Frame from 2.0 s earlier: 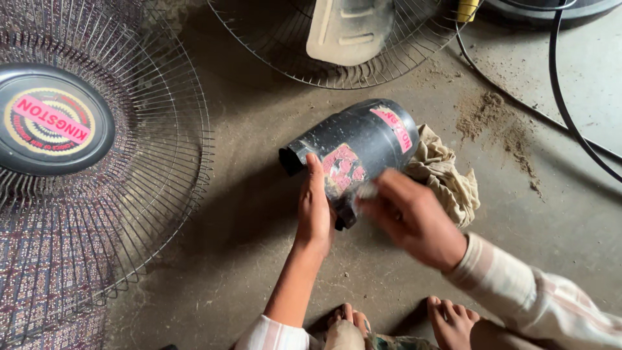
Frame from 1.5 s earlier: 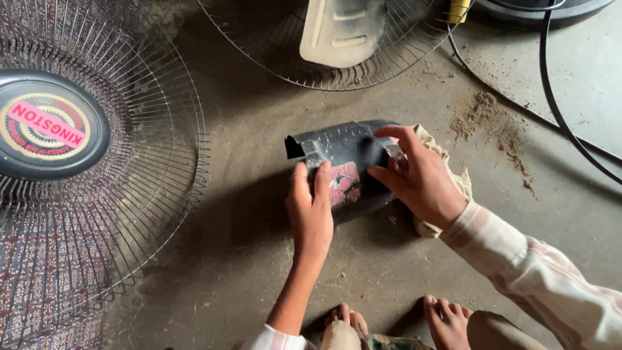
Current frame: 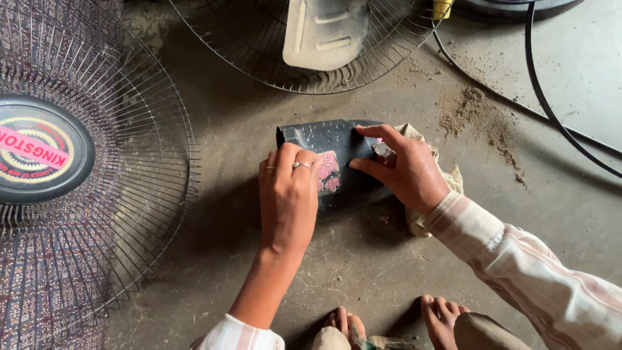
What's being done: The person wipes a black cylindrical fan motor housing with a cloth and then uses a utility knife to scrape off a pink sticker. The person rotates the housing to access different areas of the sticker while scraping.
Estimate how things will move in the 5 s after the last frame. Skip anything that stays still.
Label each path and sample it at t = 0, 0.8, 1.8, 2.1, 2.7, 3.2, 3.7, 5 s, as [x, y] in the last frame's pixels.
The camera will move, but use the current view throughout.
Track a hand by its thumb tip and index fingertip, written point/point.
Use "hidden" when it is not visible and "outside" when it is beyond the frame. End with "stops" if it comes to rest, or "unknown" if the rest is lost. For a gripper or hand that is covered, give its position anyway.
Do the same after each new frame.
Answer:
green-handled utility knife: [385, 154] [385, 156] [387, 150] [386, 147] [388, 147] [391, 147] [387, 152] [407, 220]
left hand: [322, 164]/[315, 161] [313, 162]/[308, 159] [290, 168]/[296, 166] [308, 173]/[307, 165] [304, 172]/[299, 167] [330, 186]/[321, 183] [273, 167]/[264, 167] [319, 159]/[304, 146]
right hand: [356, 167]/[361, 129] [354, 169]/[361, 130] [355, 162]/[362, 127] [355, 161]/[363, 126] [355, 161]/[363, 125] [356, 161]/[366, 125] [357, 162]/[365, 125] [368, 190]/[360, 203]

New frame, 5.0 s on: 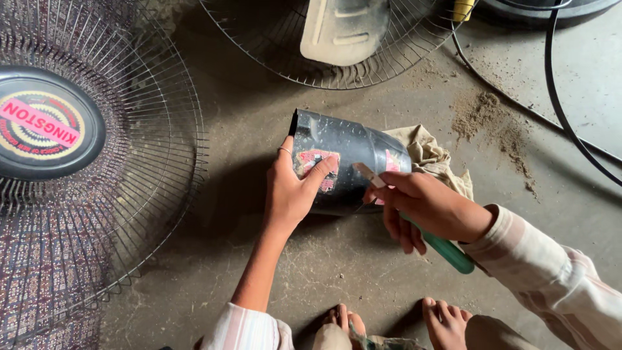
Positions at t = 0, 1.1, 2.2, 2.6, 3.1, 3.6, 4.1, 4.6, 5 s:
black fan motor housing: [347, 163] [348, 159] [350, 154] [348, 149] [339, 152] stops
green-handled utility knife: [420, 224] [425, 225] [396, 176] [387, 149] [385, 151] [387, 152] [388, 147] stops
left hand: [334, 156]/[319, 142] [310, 159]/[302, 147] [316, 165]/[314, 160] [326, 152]/[283, 121] [336, 159]/[332, 155] [343, 186]/[337, 151] [347, 168]/[332, 146] [346, 165]/[334, 149] [349, 164]/[330, 141]
right hand: [382, 191]/[372, 204] [383, 188]/[389, 217] [375, 168]/[374, 184] [363, 155]/[367, 112] [360, 165]/[364, 123] [363, 167]/[367, 125] [365, 164]/[368, 124] stops

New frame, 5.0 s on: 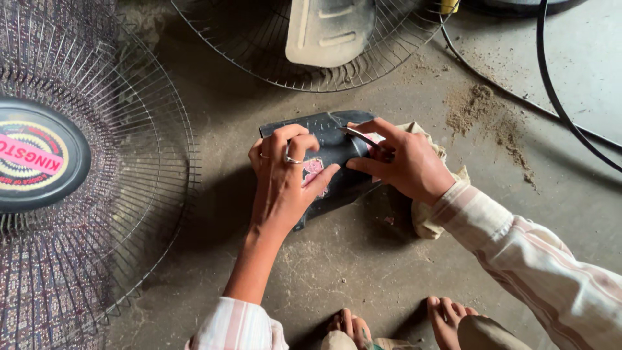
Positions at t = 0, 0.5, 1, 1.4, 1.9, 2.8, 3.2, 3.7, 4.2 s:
green-handled utility knife: [375, 145] [374, 145] [377, 146] [377, 149] [380, 146] [382, 141] [380, 140] [373, 189] [365, 198]
left hand: [335, 168]/[314, 147] [333, 171]/[320, 158] [306, 172]/[311, 160] [320, 174]/[318, 174] [312, 180]/[318, 165] [265, 175]/[268, 162] [293, 178]/[261, 161] [317, 188]/[315, 171] [312, 187]/[309, 178]
right hand: [352, 166]/[356, 129] [353, 170]/[356, 132] [353, 166]/[357, 131] [352, 171]/[355, 133] [354, 171]/[352, 124] [355, 165]/[355, 114] [356, 163]/[355, 114] [351, 189]/[348, 169] [350, 197]/[333, 175]

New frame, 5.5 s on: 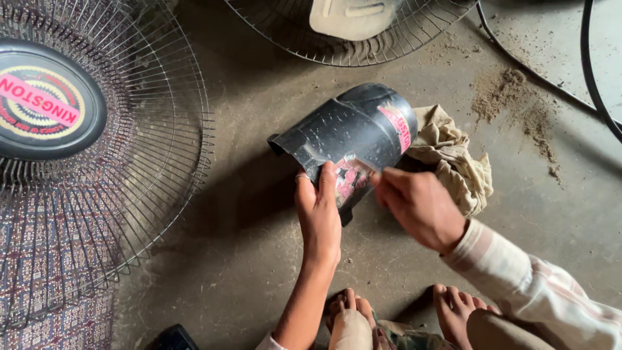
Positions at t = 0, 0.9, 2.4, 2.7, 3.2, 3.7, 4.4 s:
black fan motor housing: [345, 141] [344, 146] [334, 135] [330, 129] [324, 132] [331, 139] [326, 136]
green-handled utility knife: [391, 183] [391, 179] [385, 172] [381, 172] [373, 176] [381, 168] [373, 177]
left hand: [326, 170]/[329, 164] [310, 171]/[315, 160] [307, 162]/[306, 156] [359, 156]/[301, 144] [344, 156]/[297, 148] [308, 160]/[299, 149] [341, 156]/[303, 148]
right hand: [377, 178]/[389, 194] [372, 173]/[384, 188] [366, 156]/[382, 188] [362, 160]/[375, 184] [352, 166]/[367, 183] [364, 147]/[376, 184] [349, 164]/[364, 180]

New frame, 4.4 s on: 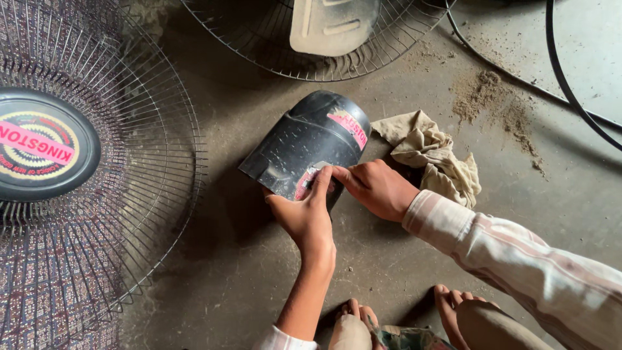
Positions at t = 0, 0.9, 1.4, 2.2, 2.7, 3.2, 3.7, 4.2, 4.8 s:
black fan motor housing: [309, 148] [325, 147] [326, 143] [327, 144] [327, 142] [332, 140] [330, 137] stops
green-handled utility knife: [360, 183] [393, 166] [382, 165] [394, 173] [384, 181] [394, 187] [399, 177] [400, 187] [409, 183]
left hand: [325, 166]/[288, 160] [312, 173]/[310, 161] [316, 168]/[312, 156] [312, 168]/[311, 156] [297, 164]/[314, 144] [297, 163]/[316, 148] [296, 157]/[339, 141] [305, 160]/[334, 154] [306, 162]/[331, 158]
right hand: [335, 172]/[352, 187] [364, 182]/[373, 168] [353, 166]/[356, 147] [368, 173]/[374, 159] [363, 177]/[370, 178] [344, 198]/[369, 184] [333, 198]/[375, 173] [343, 192]/[377, 186] [345, 195]/[382, 190]

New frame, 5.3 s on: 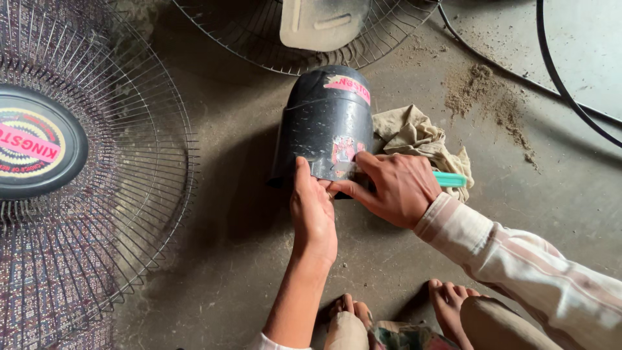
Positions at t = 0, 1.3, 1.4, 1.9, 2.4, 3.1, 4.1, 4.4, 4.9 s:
black fan motor housing: [326, 128] [322, 147] [331, 153] [342, 168] [341, 171] [339, 170] [334, 170] [340, 166] [347, 162]
green-handled utility knife: [400, 174] [394, 148] [396, 146] [405, 163] [404, 165] [403, 165] [402, 173] [404, 165] [409, 158]
left hand: [298, 162]/[325, 153] [320, 175]/[318, 162] [323, 179]/[318, 173] [295, 177]/[285, 167] [293, 175]/[286, 176] [296, 183]/[287, 174] [264, 172]/[257, 172] [324, 193]/[292, 164] [330, 178]/[325, 171]
right hand: [336, 191]/[371, 175] [364, 158]/[382, 146] [363, 160]/[371, 129] [349, 162]/[364, 121] [346, 170]/[361, 125] [346, 169]/[361, 124] [343, 177]/[363, 129] [348, 168]/[366, 125] [355, 157]/[369, 121]

